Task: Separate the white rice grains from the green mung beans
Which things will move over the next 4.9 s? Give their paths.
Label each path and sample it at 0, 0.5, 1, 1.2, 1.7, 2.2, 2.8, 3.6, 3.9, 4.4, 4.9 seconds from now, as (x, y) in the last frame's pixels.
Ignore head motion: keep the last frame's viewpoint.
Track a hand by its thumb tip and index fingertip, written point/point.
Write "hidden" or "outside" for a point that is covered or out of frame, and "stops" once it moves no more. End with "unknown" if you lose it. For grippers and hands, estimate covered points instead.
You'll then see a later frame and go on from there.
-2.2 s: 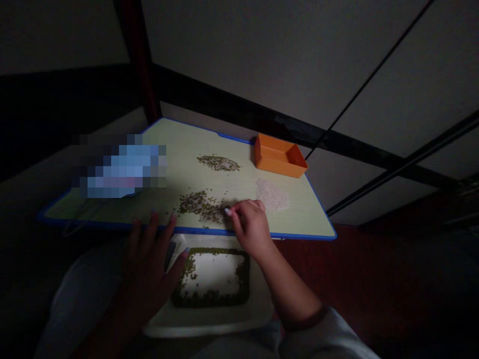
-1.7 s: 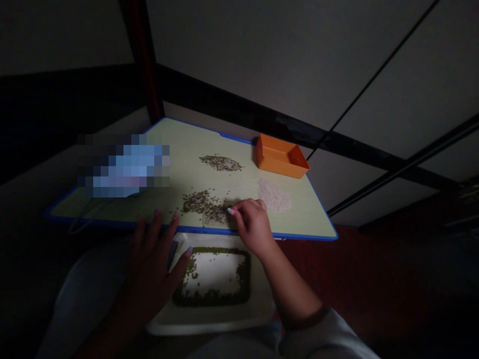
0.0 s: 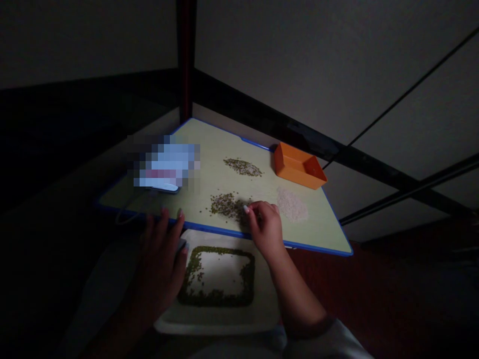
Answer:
clear plastic protractor: (242, 207) (244, 208) (234, 201) (232, 200) (231, 202) (231, 204) (226, 201) (224, 203) (223, 201) (226, 202) (215, 197)
left hand: (185, 247)/(182, 216) (180, 250)/(177, 217) (172, 248)/(171, 216) (171, 248)/(168, 215) stops
right hand: (248, 209)/(246, 214) (250, 208)/(247, 214) (242, 201)/(240, 207) (241, 200)/(239, 206) (240, 203)/(238, 210) (240, 203)/(239, 210) (236, 202)/(235, 208) (235, 204)/(234, 211) (237, 202)/(236, 209) (236, 203)/(235, 210) (227, 196)/(227, 201)

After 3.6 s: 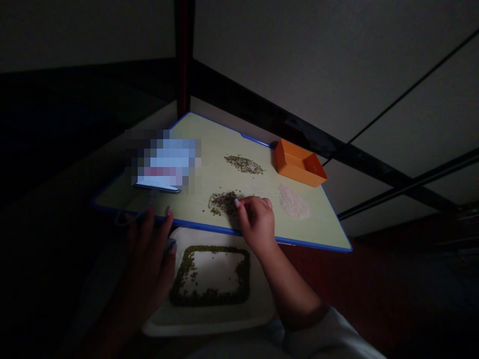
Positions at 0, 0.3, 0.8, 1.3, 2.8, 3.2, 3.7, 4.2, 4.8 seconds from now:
clear plastic protractor: (228, 201) (226, 199) (229, 201) (217, 196) (207, 202) (203, 209) (259, 204) (280, 207) (273, 217)
larger pile of mixed mung beans and rice: (225, 203) (226, 203) (226, 204) (223, 203) (225, 200) (238, 206) stops
left hand: (172, 247)/(169, 216) (171, 249)/(170, 218) (171, 248)/(170, 217) (169, 247)/(169, 216) (163, 245)/(159, 213) (163, 245)/(160, 213) (185, 247)/(186, 217) (195, 247)/(201, 215) (196, 247)/(204, 215)
right hand: (239, 203)/(238, 210) (241, 201)/(240, 208) (240, 202)/(238, 209) (230, 195)/(230, 200) (221, 200)/(221, 203) (218, 205)/(218, 209) (275, 207)/(271, 211) (298, 210)/(291, 207) (286, 214)/(280, 215)

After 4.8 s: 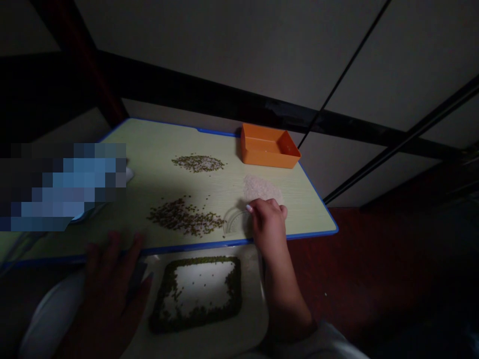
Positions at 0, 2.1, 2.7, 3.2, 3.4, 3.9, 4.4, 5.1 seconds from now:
clear plastic protractor: (238, 217) (238, 218) (229, 223) (239, 214) (238, 214) (240, 220) (238, 226) (232, 226)
right hand: (253, 210)/(246, 214) (255, 213)/(249, 218) (247, 215)/(242, 221) (259, 210)/(252, 215) (256, 210)/(250, 215) (259, 215)/(254, 222) (257, 218)/(253, 225) (251, 221)/(247, 230)

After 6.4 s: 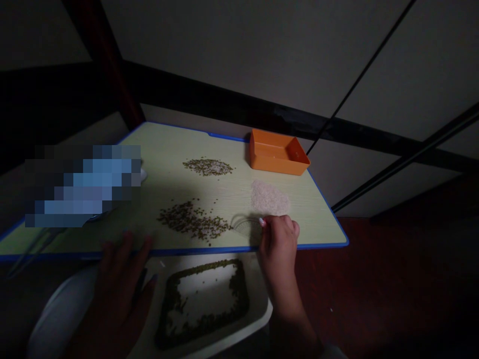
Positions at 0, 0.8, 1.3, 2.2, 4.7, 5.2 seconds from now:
clear plastic protractor: (246, 222) (250, 218) (247, 214) (244, 216) (271, 210) (281, 225)
right hand: (267, 222)/(260, 228) (271, 221)/(264, 224) (267, 215)/(261, 219) (263, 216)/(257, 222) (283, 203)/(283, 205) (301, 226)/(293, 236)

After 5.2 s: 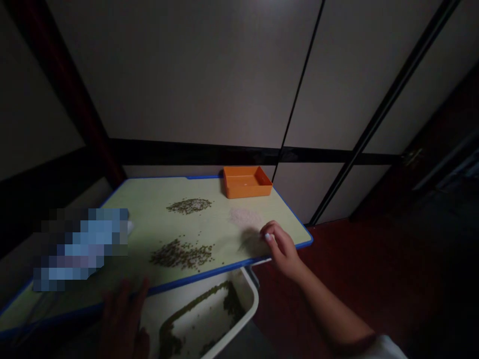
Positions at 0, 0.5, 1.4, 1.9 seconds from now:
clear plastic protractor: (252, 239) (239, 287) hidden hidden
white plastic tub of mung beans: (201, 315) (200, 338) (193, 338) (202, 320)
right hand: (266, 235)/(264, 245) (251, 282)/(247, 294) (259, 316)/(256, 329) (245, 284)/(244, 292)

